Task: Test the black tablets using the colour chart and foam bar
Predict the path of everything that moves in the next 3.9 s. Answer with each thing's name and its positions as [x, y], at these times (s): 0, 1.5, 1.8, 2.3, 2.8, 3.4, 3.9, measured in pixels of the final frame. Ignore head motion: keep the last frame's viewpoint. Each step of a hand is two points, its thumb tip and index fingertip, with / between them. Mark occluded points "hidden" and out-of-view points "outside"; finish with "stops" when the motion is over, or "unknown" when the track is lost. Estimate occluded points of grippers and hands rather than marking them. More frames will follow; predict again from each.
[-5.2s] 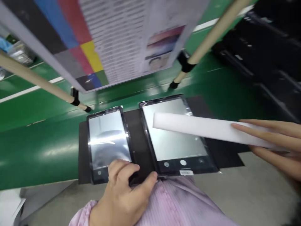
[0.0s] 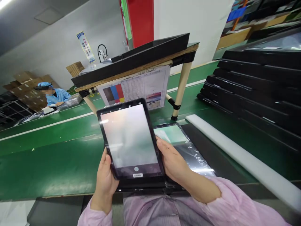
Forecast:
black tablet: [130, 141] [136, 149] [141, 154] [127, 158] stops
black tablet: [183, 148] [183, 148] [183, 148] [183, 148] [183, 148] [168, 138] [139, 131]
left hand: [108, 153]/[109, 144] [112, 157]/[108, 147] [117, 160]/[113, 149] [112, 156]/[111, 150] [177, 184]/[164, 160] [154, 165]/[135, 145] [145, 164]/[113, 149]
right hand: [157, 137]/[145, 137] [166, 141]/[153, 119] [163, 139]/[156, 113] [194, 133]/[189, 125] [215, 141]/[202, 139] [195, 143]/[187, 126] [170, 133]/[153, 138]

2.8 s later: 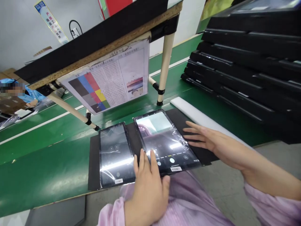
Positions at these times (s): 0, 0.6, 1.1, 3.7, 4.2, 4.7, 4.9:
black tablet: [164, 141] [150, 132] [120, 128] [121, 147] [148, 146] [160, 140] [160, 140]
left hand: [162, 174]/[150, 151] [136, 165]/[118, 143] [129, 162]/[92, 154] [98, 166]/[96, 150] [124, 158]/[118, 146] [139, 155]/[133, 141] [121, 166]/[121, 152]
right hand: [196, 125]/[185, 122] [177, 135]/[169, 115] [150, 127]/[136, 133] [152, 144]/[132, 128] [173, 128]/[163, 104] [171, 140]/[161, 138] [163, 142]/[155, 137]

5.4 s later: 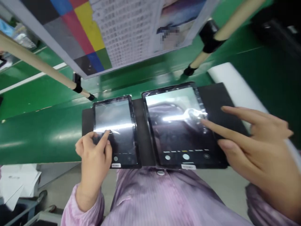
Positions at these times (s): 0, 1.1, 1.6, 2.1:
left hand: [106, 141]/[109, 132] [93, 142]/[90, 129] [88, 139]/[89, 134] [85, 144]/[85, 135]
right hand: [220, 136]/[204, 120] [254, 130]/[235, 116] [219, 117]/[229, 97] [224, 115]/[224, 98]

